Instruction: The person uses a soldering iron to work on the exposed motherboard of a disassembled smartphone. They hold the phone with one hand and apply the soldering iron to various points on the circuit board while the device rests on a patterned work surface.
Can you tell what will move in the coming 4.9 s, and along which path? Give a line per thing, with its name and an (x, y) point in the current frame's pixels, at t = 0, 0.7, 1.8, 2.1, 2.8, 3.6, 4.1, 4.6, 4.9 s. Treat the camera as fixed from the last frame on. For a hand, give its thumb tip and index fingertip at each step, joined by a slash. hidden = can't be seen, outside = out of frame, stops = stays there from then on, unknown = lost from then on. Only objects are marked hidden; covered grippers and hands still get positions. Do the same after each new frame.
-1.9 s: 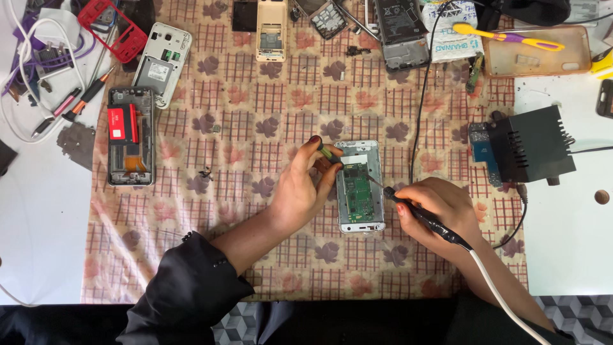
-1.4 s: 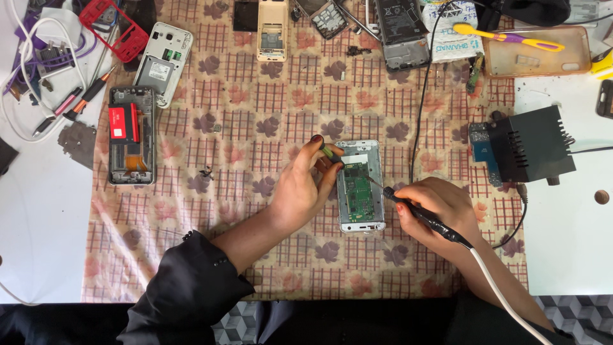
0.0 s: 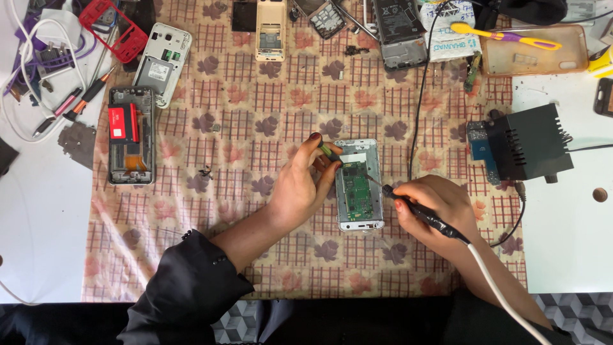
black soldering iron: (422, 213) (431, 209) (435, 206) (433, 208) (434, 206) (434, 206) (437, 208) stops
right hand: (393, 202)/(399, 191) (400, 199)/(405, 189) (404, 195)/(409, 187) (402, 196)/(408, 188) (403, 193)/(411, 186) (403, 194)/(410, 187) (405, 195)/(411, 187) stops

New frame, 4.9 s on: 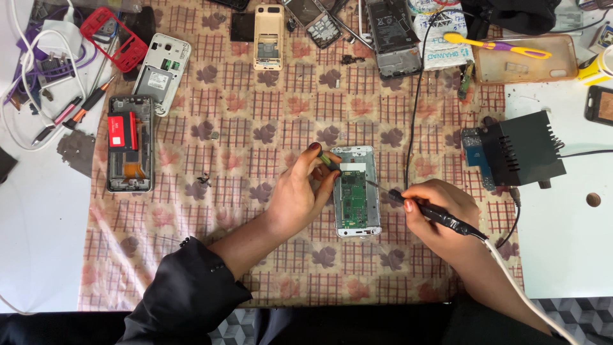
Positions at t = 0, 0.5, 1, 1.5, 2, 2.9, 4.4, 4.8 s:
black soldering iron: (434, 213) (427, 215) (427, 216) (427, 215) (425, 217) (421, 216) stops
right hand: (403, 200)/(408, 194) (399, 203)/(404, 194) (397, 205)/(403, 196) (397, 205)/(403, 196) (395, 207)/(403, 197) (392, 207)/(399, 197) stops

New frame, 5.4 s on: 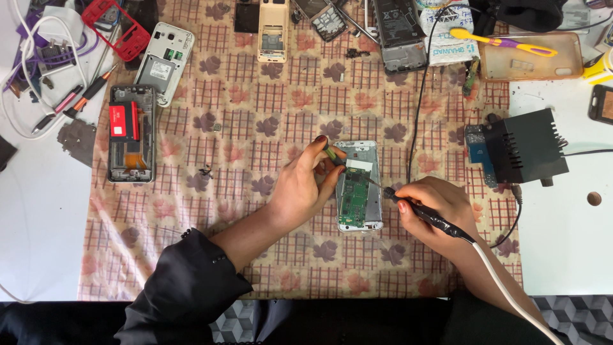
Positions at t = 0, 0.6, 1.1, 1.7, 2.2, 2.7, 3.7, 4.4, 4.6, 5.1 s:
small green-handled tool: (331, 154) (331, 155) (331, 154) (332, 154) (333, 154) (332, 154) (332, 155) (333, 160) (340, 168) (337, 160)
left hand: (340, 169)/(324, 136) (340, 170)/(325, 138) (340, 169)/(324, 136) (340, 168)/(325, 137) (341, 169)/(326, 136) (340, 170)/(325, 136) (341, 170)/(327, 137) (341, 173)/(325, 142) (345, 179)/(334, 155) (344, 174)/(330, 143)

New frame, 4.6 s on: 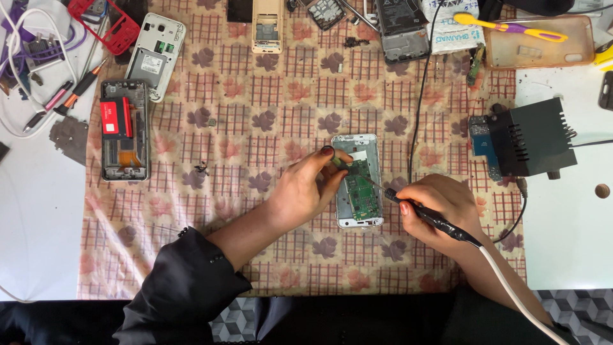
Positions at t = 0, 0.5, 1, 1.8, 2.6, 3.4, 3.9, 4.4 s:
black soldering iron: (428, 216) (428, 221) (428, 222) (428, 223) (427, 221) (428, 223) (429, 223) (419, 229)
left hand: (344, 174)/(331, 150) (343, 169)/(328, 138) (346, 174)/(334, 147) stops
right hand: (398, 204)/(403, 194) (398, 210)/(399, 200) (397, 212)/(399, 203) (397, 211)/(400, 202) (398, 211)/(399, 201) (399, 210)/(401, 203) (398, 211)/(401, 203) (392, 215)/(396, 207)

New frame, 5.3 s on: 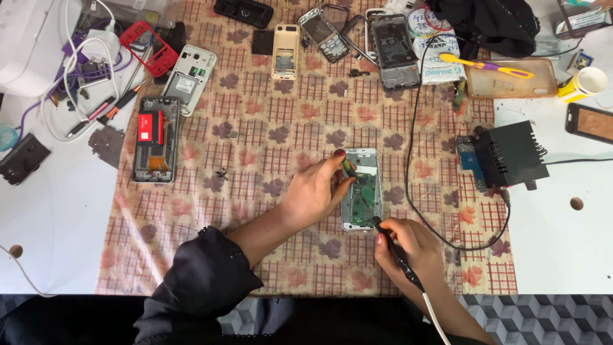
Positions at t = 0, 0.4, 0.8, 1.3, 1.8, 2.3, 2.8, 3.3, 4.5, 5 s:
black soldering iron: (396, 249) (406, 248) (408, 246) (395, 250) (398, 252) (390, 254) (387, 257) (413, 248) (418, 245) (402, 253)
right hand: (378, 236)/(386, 224) (385, 228)/(394, 223) (388, 228)/(395, 222) (379, 235)/(385, 224) (381, 238)/(388, 225) (376, 241)/(382, 228) (373, 242)/(380, 231) (395, 234)/(398, 224) (399, 229)/(400, 220) (383, 237)/(390, 226)

